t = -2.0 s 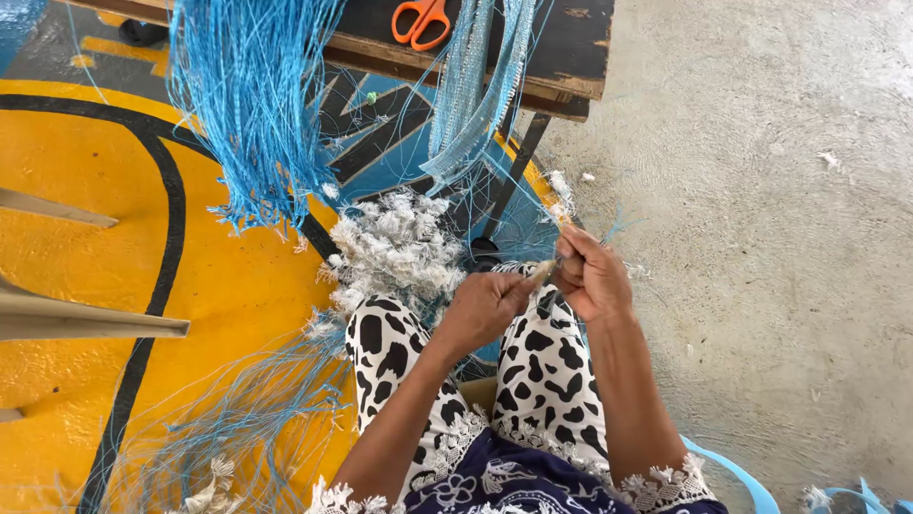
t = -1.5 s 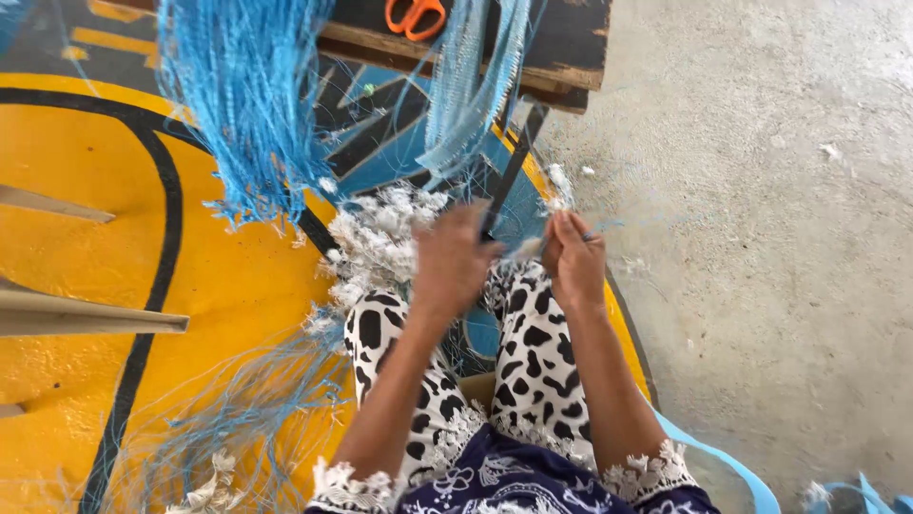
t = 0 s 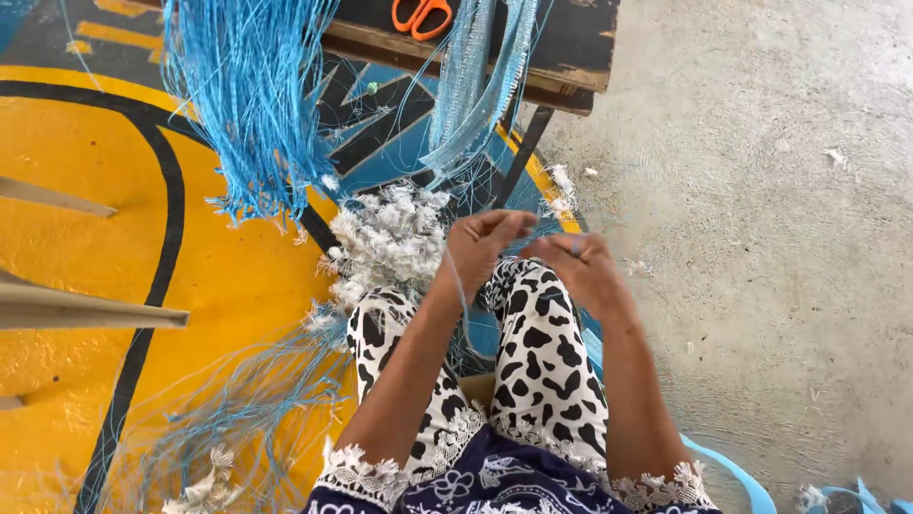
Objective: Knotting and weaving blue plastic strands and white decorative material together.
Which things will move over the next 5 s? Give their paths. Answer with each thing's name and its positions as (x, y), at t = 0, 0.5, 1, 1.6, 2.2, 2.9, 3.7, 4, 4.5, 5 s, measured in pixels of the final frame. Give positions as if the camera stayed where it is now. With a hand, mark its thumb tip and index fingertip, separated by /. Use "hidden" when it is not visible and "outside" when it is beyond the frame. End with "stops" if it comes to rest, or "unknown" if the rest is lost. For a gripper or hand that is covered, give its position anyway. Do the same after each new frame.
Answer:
small bunch of blue plastic strands: (542, 240) (516, 253) (550, 235) (604, 217) (513, 245) (513, 249) (459, 251) (470, 264) (480, 253) (483, 251)
left hand: (516, 223)/(524, 218) (484, 242)/(475, 211) (417, 199)/(428, 211) (376, 237)/(381, 253) (494, 243)/(497, 242) (510, 259)/(500, 253) (455, 245)/(474, 254) (454, 242)/(474, 263) (477, 256)/(497, 279) (479, 256)/(497, 280)
right hand: (535, 248)/(524, 258) (506, 244)/(498, 255) (526, 222)/(523, 249) (590, 198)/(577, 210) (530, 226)/(518, 237) (520, 238)/(505, 248) (479, 288)/(474, 257) (499, 248)/(498, 246) (486, 223)/(472, 210) (486, 241)/(480, 235)

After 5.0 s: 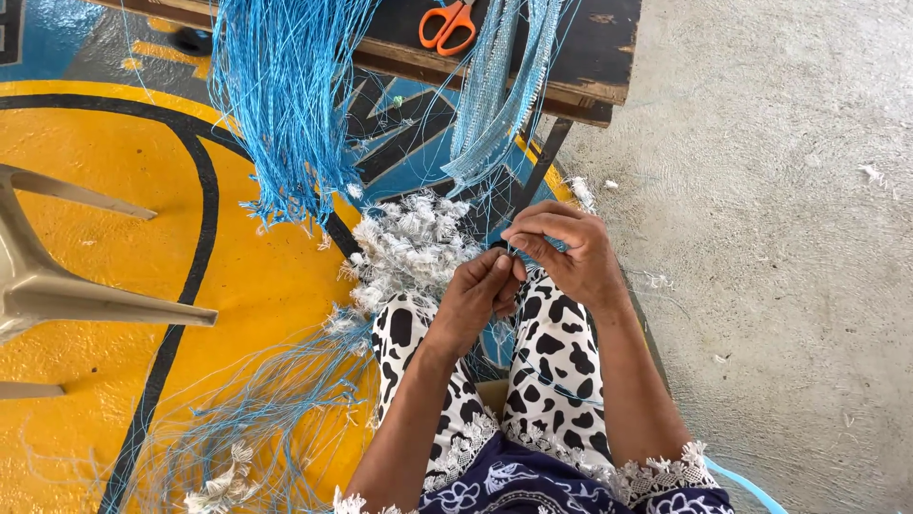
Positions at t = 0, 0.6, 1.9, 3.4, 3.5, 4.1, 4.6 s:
small bunch of blue plastic strands: (509, 250) (524, 251) (654, 215) (744, 249) (740, 252) (743, 264) (687, 269)
left hand: (505, 255)/(522, 279) (519, 244)/(523, 228) (615, 195)/(596, 222) (531, 388)/(526, 402) (529, 403)/(526, 408) (511, 288)/(511, 281) (542, 216)/(526, 183)
right hand: (513, 240)/(507, 234) (525, 259)/(518, 247) (805, 179)/(780, 203) (787, 217)/(753, 236) (786, 220)/(753, 239) (769, 238)/(738, 257) (685, 259)/(665, 272)

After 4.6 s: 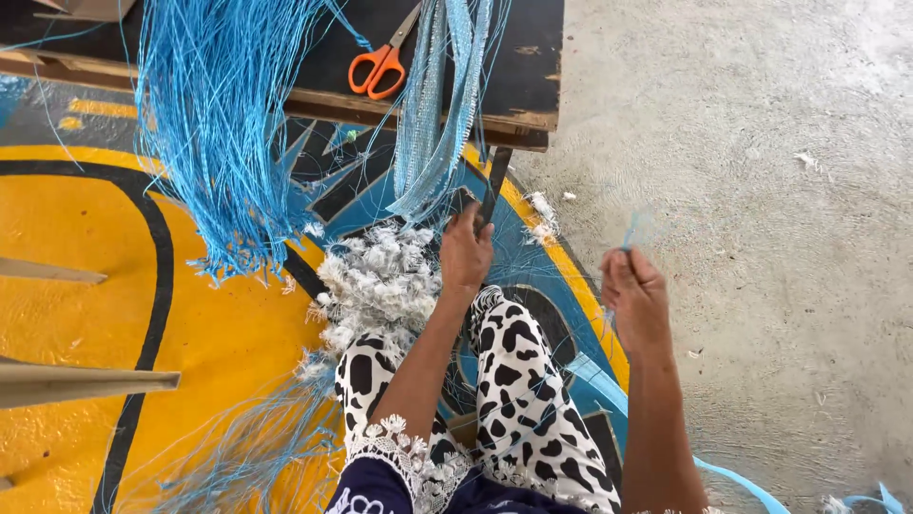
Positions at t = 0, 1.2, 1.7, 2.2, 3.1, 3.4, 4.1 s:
small bunch of blue plastic strands: (622, 264) (611, 257) (622, 242) (621, 228) (631, 259) (689, 293) (625, 279)
left hand: (488, 225)/(468, 195) (550, 240)/(559, 252) (565, 237)/(568, 227) (577, 227)/(575, 218) (565, 244)/(588, 178) (523, 205)/(544, 194) unknown
right hand: (619, 254)/(604, 269) (585, 244)/(584, 245) (588, 234)/(591, 234) (607, 231)/(589, 222) (641, 248)/(619, 252) (724, 289)/(693, 299) (643, 264)/(622, 275)

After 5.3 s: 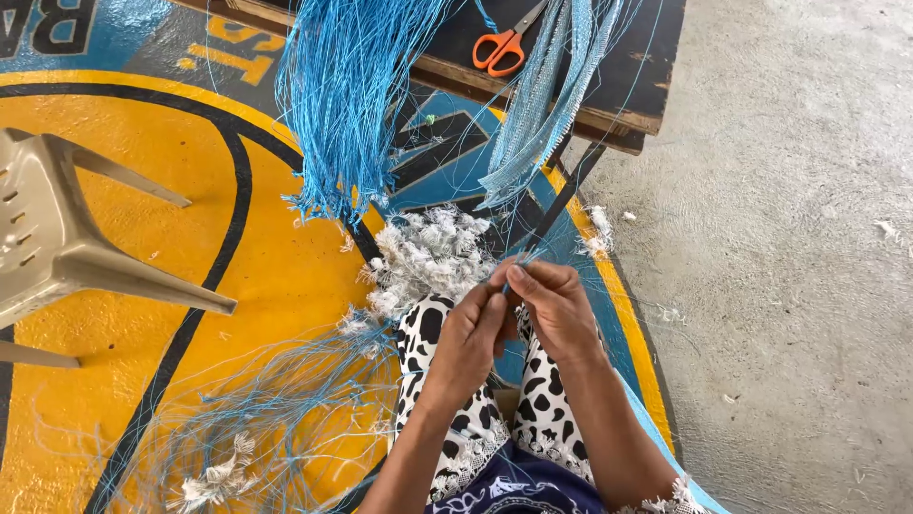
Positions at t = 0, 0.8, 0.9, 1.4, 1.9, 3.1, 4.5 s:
small bunch of blue plastic strands: (506, 283) (493, 288) (494, 290) (497, 295) (488, 306) (461, 273) (349, 352)
left hand: (501, 296)/(514, 314) (480, 306)/(494, 323) (482, 308)/(495, 327) (482, 313)/(495, 329) (479, 312)/(489, 330) (388, 306)/(395, 320) (348, 371)/(345, 373)
right hand: (517, 273)/(503, 278) (510, 265)/(493, 256) (518, 272)/(504, 266) (524, 259)/(501, 262) (525, 268)/(507, 281) (536, 227)/(532, 228) (351, 354)/(348, 358)

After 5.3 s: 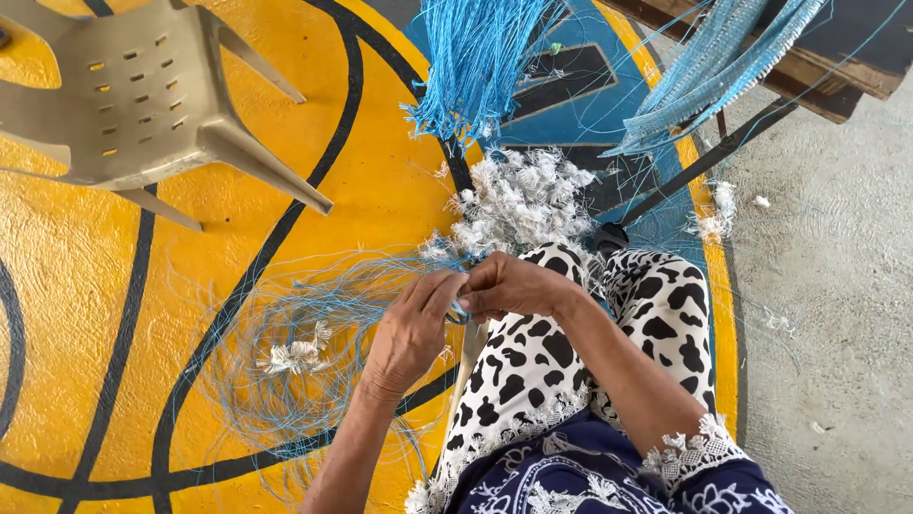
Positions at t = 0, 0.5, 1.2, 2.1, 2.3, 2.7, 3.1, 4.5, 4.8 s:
small bunch of blue plastic strands: (459, 303) (448, 280) (463, 293) (466, 266) (465, 261) (496, 234) (458, 239) hidden hidden
left hand: (440, 307)/(460, 270) (435, 279)/(437, 270) (463, 303)/(455, 304) (473, 307)/(457, 306) (483, 311)/(483, 341) (499, 301)/(471, 246) (278, 313)/(282, 309) (535, 303)/(538, 281) (621, 282)/(620, 267)
right hand: (462, 297)/(466, 309) (461, 286)/(457, 279) (468, 288)/(467, 302) (477, 260)/(485, 261) (471, 261)/(479, 258) (540, 212)/(503, 249) (632, 165)/(619, 175) (681, 196)/(707, 182) (672, 212)/(658, 219)

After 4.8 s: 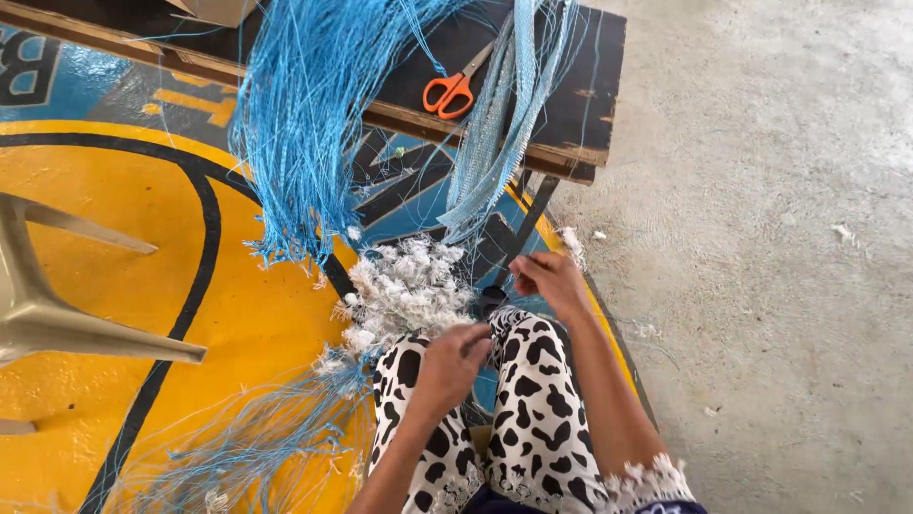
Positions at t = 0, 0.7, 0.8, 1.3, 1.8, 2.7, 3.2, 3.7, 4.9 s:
few thin blue strands: (502, 293) (452, 372) (466, 403) (498, 382) (469, 329) (458, 333) (451, 354) (453, 343) (364, 357)
left hand: (490, 342)/(489, 326) (398, 338)/(423, 334) (408, 349)/(434, 353) (471, 398)/(479, 413) (388, 383)/(408, 383) (457, 345)/(461, 329) (441, 340)/(450, 337) (446, 343)/(451, 334) (358, 360)/(372, 361)
right hand: (522, 259)/(515, 266) (515, 418)/(516, 440) (512, 452)/(519, 472) (526, 347)/(530, 349) (576, 270)/(570, 257) (465, 336)/(473, 330) (460, 363)/(463, 356) (460, 349)/(455, 354) (497, 267)/(504, 266)

